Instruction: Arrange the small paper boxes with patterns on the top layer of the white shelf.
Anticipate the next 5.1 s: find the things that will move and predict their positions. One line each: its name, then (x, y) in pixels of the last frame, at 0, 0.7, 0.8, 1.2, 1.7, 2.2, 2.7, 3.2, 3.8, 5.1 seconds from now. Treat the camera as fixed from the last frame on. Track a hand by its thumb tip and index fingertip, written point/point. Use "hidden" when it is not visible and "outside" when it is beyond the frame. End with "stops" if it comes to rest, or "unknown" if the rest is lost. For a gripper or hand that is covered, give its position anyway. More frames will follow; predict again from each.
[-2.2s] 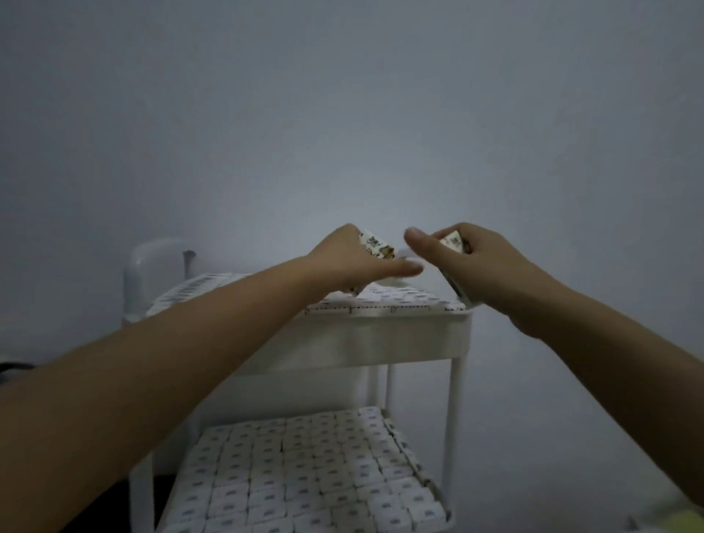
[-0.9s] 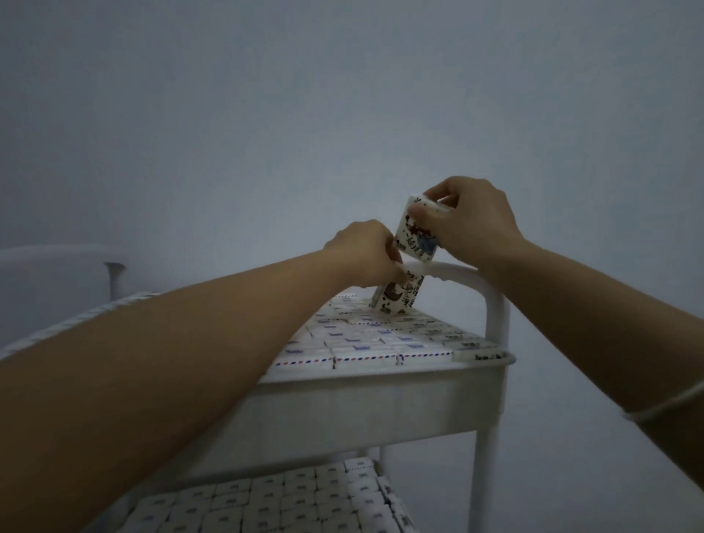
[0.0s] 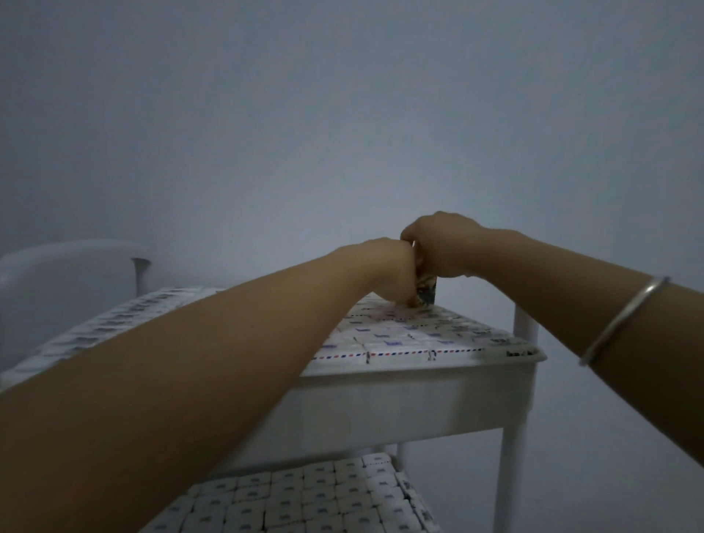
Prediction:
small white pack with purple cartoon print: hidden hidden hidden hidden hidden hidden hidden (438, 240) (417, 292) hidden
small white pack with purple cartoon print: hidden hidden hidden hidden outside outside hidden (628, 309) (427, 211) (407, 284)
left hand: (411, 290)/(405, 287) (372, 246)/(389, 254) (346, 276)/(382, 293) outside unknown
right hand: (415, 269)/(410, 259) (422, 267)/(389, 269) (401, 274)/(379, 279) outside outside outside outside (550, 278)/(545, 276) (422, 193)/(430, 188) (403, 269)/(399, 263)

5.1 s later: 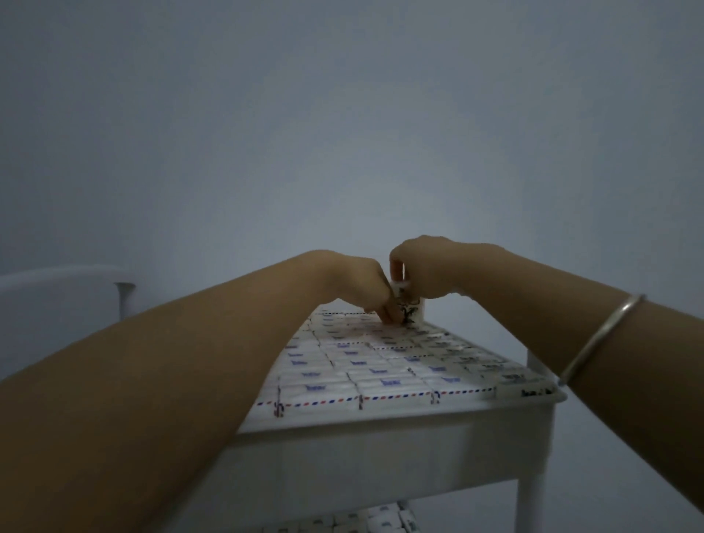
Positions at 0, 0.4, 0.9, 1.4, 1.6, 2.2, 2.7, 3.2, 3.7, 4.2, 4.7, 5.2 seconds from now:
small white pack with purple cartoon print: (408, 307) (405, 322) hidden hidden hidden hidden hidden hidden hidden hidden hidden hidden
small white pack with brown cartoon print: hidden hidden hidden hidden hidden hidden hidden hidden outside (383, 268) (380, 257) (395, 300)
small white pack with blue cartoon print: hidden hidden hidden hidden hidden hidden hidden hidden hidden (475, 306) (427, 275) (418, 254)
left hand: (383, 307)/(397, 321) (370, 293)/(381, 297) (387, 315)/(392, 315) (369, 289)/(373, 292) (331, 268)/(343, 285) unknown
right hand: (405, 289)/(401, 283) (415, 312)/(404, 313) (420, 316)/(425, 327) (419, 293)/(422, 301) (320, 315)/(333, 317) unknown

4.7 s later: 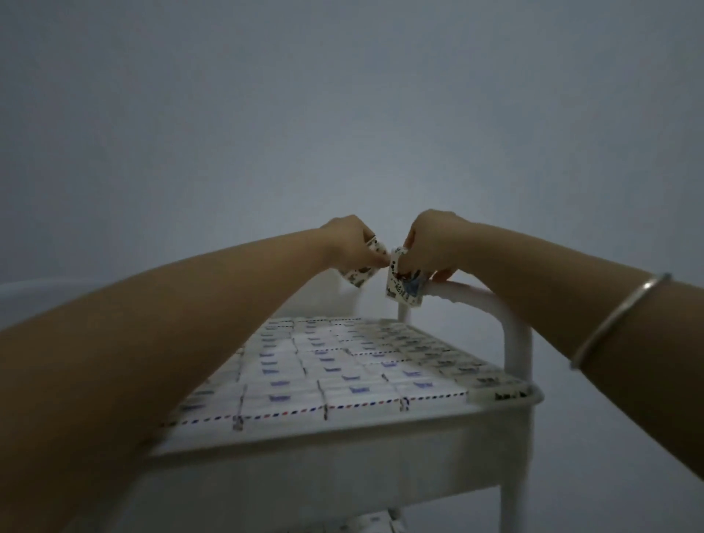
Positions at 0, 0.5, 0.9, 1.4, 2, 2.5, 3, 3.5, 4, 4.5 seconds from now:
small white pack with brown cartoon print: (364, 262) (381, 305) (390, 314) hidden hidden hidden hidden hidden hidden hidden
small white pack with blue cartoon print: (408, 278) (400, 257) (387, 267) (386, 299) hidden hidden hidden hidden hidden hidden
left hand: (390, 257)/(376, 259) (378, 304)/(380, 283) (389, 319)/(385, 307) (377, 309)/(373, 313) (343, 301)/(345, 315) (278, 317)/(304, 340) unknown
right hand: (397, 265)/(411, 262) (395, 231)/(408, 235) (394, 253)/(393, 255) (378, 295)/(375, 284) (384, 309)/(369, 314) (334, 299)/(319, 328) unknown

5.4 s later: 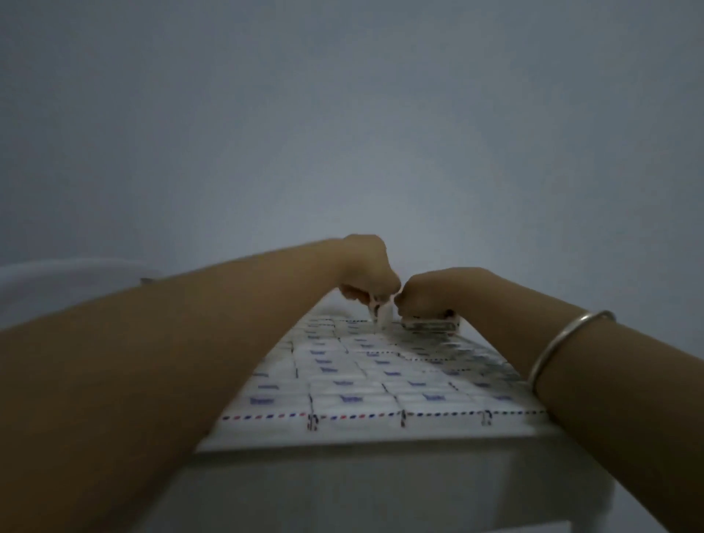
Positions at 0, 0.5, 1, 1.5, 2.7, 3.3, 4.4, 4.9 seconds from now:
small white pack with brown cartoon and black lettering: (381, 309) (397, 304) (402, 263) (418, 308) hidden hidden hidden hidden
small white pack with blue and red cartoon print: (429, 322) (439, 326) (433, 326) (439, 274) (465, 314) (450, 320) hidden hidden
left hand: (392, 284)/(380, 294) (378, 300)/(381, 300) (403, 266)/(391, 258) (416, 308)/(411, 303) (458, 338)/(443, 327) (451, 345)/(432, 334) unknown
right hand: (399, 303)/(409, 310) (389, 319)/(393, 309) (407, 302)/(404, 305) (430, 235)/(434, 255) (469, 276)/(477, 279) (452, 304)/(473, 310) unknown

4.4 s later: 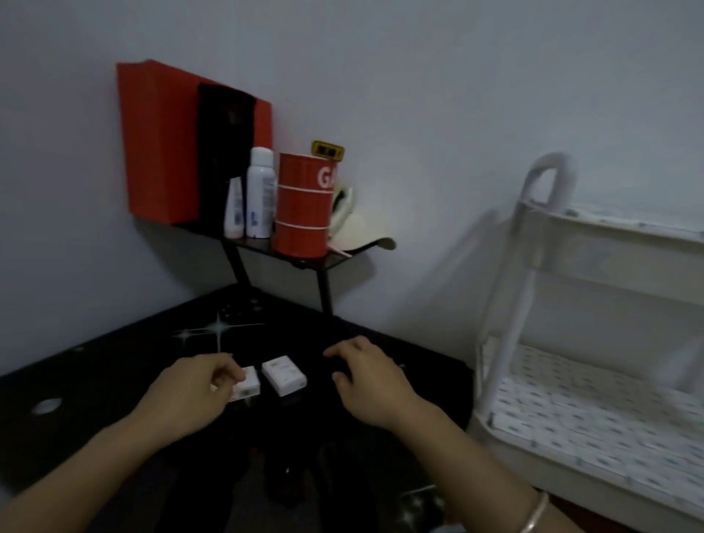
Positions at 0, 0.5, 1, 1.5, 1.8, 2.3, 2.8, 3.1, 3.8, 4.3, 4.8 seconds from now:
small white pack with dashed border: (239, 385) (241, 386) (337, 357) outside hidden hidden hidden hidden hidden hidden outside
small white pack with dashed border: (284, 375) (281, 375) (377, 391) outside outside outside outside outside outside outside hidden
left hand: (228, 383)/(249, 382) (235, 373)/(228, 363) (335, 361)/(344, 336) outside outside outside outside outside outside outside outside
right hand: (333, 368)/(326, 346) (282, 361)/(299, 343) (368, 382)/(372, 362) outside outside outside outside outside outside outside outside

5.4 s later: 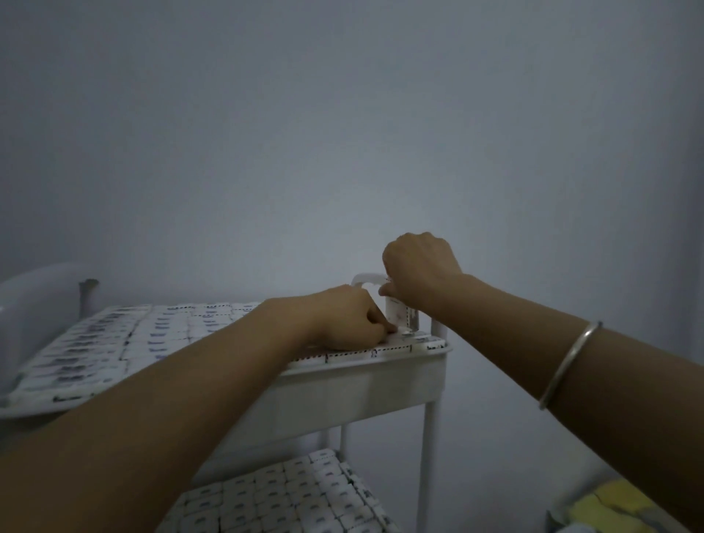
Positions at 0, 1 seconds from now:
left hand: (380, 327)/(396, 329) (370, 326)/(380, 329)
right hand: (382, 282)/(406, 275) (400, 319)/(379, 284)

